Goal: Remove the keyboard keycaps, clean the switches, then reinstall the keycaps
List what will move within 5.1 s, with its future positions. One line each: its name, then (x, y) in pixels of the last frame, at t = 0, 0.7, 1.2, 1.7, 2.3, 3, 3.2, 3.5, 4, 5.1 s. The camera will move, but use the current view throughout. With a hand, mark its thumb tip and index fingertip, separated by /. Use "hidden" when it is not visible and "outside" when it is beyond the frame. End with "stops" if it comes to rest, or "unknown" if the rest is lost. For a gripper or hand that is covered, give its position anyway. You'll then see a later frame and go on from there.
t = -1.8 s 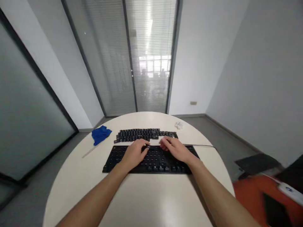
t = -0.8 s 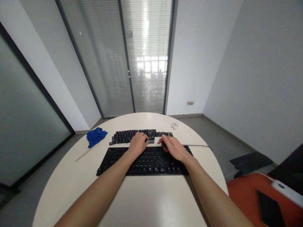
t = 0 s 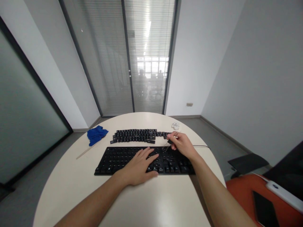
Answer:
black keyboard: (145, 161) (137, 162) stops
wire keycap puller: (170, 141) (161, 151) (159, 153) (162, 150) (155, 149) (154, 148) (154, 149) (153, 147) (153, 146) (174, 133)
small black keycap: hidden hidden hidden (157, 161) (148, 155) (149, 155) (148, 155) (147, 156) (148, 154) (150, 153)
left hand: (157, 175)/(159, 156) (143, 176)/(148, 157) (143, 175)/(149, 157) (149, 168)/(149, 156) (148, 161)/(149, 155) (146, 160)/(149, 156) (145, 160)/(148, 157) (146, 160)/(149, 157) (146, 158)/(149, 156) (149, 154)/(152, 151)
right hand: (167, 135)/(168, 140) (155, 151)/(160, 155) (152, 159)/(155, 160) (155, 149)/(158, 152) (149, 150)/(149, 152) (149, 146)/(150, 149) (149, 146)/(149, 149) (148, 151)/(148, 153) (147, 149)/(146, 152) (174, 127)/(169, 134)

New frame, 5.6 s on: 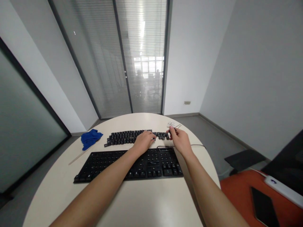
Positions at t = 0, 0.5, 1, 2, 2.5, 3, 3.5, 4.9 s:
black keyboard: (133, 164) (133, 164) (131, 165) (117, 165) stops
wire keycap puller: (170, 130) (171, 131) (170, 131) (146, 155) (150, 153) (150, 151) (147, 149) (170, 131)
small black keycap: hidden hidden hidden hidden (143, 166) (142, 160) (141, 156) (152, 143)
left hand: (153, 141)/(156, 139) (153, 140)/(155, 139) (163, 164)/(161, 152) (144, 175)/(145, 156) (144, 174)/(145, 157) (145, 167)/(145, 161) (143, 164)/(145, 160) (152, 145)/(153, 142)
right hand: (170, 126)/(167, 132) (170, 127)/(168, 133) (167, 129)/(166, 132) (139, 163)/(142, 163) (144, 155)/(146, 156) (145, 154)/(146, 155) (143, 152)/(144, 153) (169, 126)/(169, 133)

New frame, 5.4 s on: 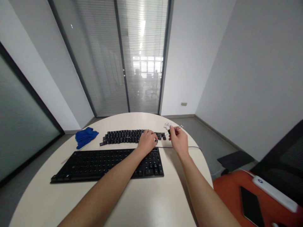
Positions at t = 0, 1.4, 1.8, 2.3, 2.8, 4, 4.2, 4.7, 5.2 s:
wire keycap puller: (170, 131) (149, 154) (151, 154) (152, 151) (150, 150) (149, 144) (151, 143) (168, 133) (178, 131)
small black keycap: hidden hidden hidden (148, 164) (144, 158) (142, 152) (141, 154) (146, 149) (161, 139)
left hand: (155, 142)/(157, 140) (142, 162)/(148, 160) (141, 162)/(148, 159) (145, 165)/(147, 161) (144, 163)/(145, 159) (140, 156)/(143, 152) (140, 156)/(142, 152) (145, 152)/(147, 148) (160, 142)/(163, 138)
right hand: (171, 125)/(169, 133) (144, 160)/(147, 162) (145, 160)/(147, 160) (147, 155)/(149, 156) (144, 154)/(145, 154) (143, 144)/(148, 149) (146, 142)/(149, 147) (167, 127)/(166, 136) (179, 124)/(175, 131)

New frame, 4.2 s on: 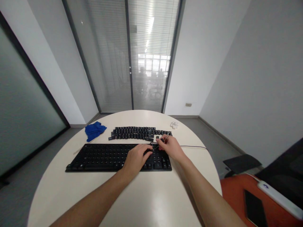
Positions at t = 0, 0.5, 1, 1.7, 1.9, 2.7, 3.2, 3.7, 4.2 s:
wire keycap puller: (161, 141) (179, 132) (189, 130) (189, 130) (189, 130) (188, 130) (188, 130) (174, 137) (164, 152)
small black keycap: (152, 150) (156, 145) (169, 137) (169, 139) (169, 138) stops
left hand: (150, 152)/(153, 148) (155, 149)/(158, 144) (168, 140)/(172, 137) (170, 141)/(170, 138) (169, 140)/(170, 139) (168, 140)/(170, 137) (164, 139)/(168, 137) (162, 147)/(162, 145) (157, 151)/(161, 151)
right hand: (157, 139)/(159, 144) (178, 126)/(176, 134) (191, 124)/(186, 130) (190, 124)/(185, 131) (190, 124)/(185, 131) (190, 124)/(185, 131) (189, 124)/(185, 131) (169, 138)/(169, 141) (160, 160)/(162, 159)

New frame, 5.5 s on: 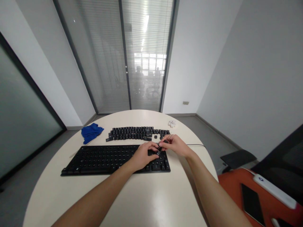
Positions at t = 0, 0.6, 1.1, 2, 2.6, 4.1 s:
black keyboard: (119, 160) (119, 160) (119, 160) (119, 160) (119, 159) (128, 163)
wire keycap puller: (164, 142) (164, 143) (170, 134) (176, 136) (174, 137) (141, 158)
small black keycap: (159, 149) (160, 150) (165, 140) (168, 137) (167, 139) (162, 139)
left hand: (158, 156)/(159, 147) (159, 156)/(163, 155) (157, 152)/(156, 148) (154, 154)/(156, 149) (150, 152)/(156, 150) (109, 145)/(114, 144)
right hand: (160, 145)/(160, 145) (158, 144)/(160, 146) (166, 131)/(164, 138) (170, 137)/(171, 139) (168, 137)/(170, 140) (142, 165)/(141, 165)

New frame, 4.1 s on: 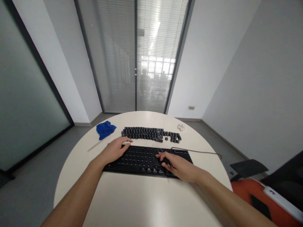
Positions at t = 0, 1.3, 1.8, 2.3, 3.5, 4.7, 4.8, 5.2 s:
black keyboard: (148, 161) (176, 163) stops
wire keycap puller: (162, 157) (123, 160) (126, 149) (136, 140) (141, 136) (145, 134) (148, 134) (141, 141)
small black keycap: hidden hidden (123, 158) (129, 145) (134, 141) (131, 137) (130, 136) (131, 139)
left hand: (130, 143)/(133, 142) (121, 140)/(123, 141) (119, 162)/(123, 160) (129, 147)/(130, 146) (135, 143)/(133, 139) (131, 140)/(132, 135) (130, 139)/(131, 135) (132, 141)/(132, 137)
right hand: (164, 164)/(161, 164) (117, 168)/(120, 167) (121, 154)/(123, 159) (130, 142)/(130, 145) (137, 135)/(135, 140) (140, 135)/(152, 126) (140, 136)/(152, 126) (134, 141)/(134, 138)

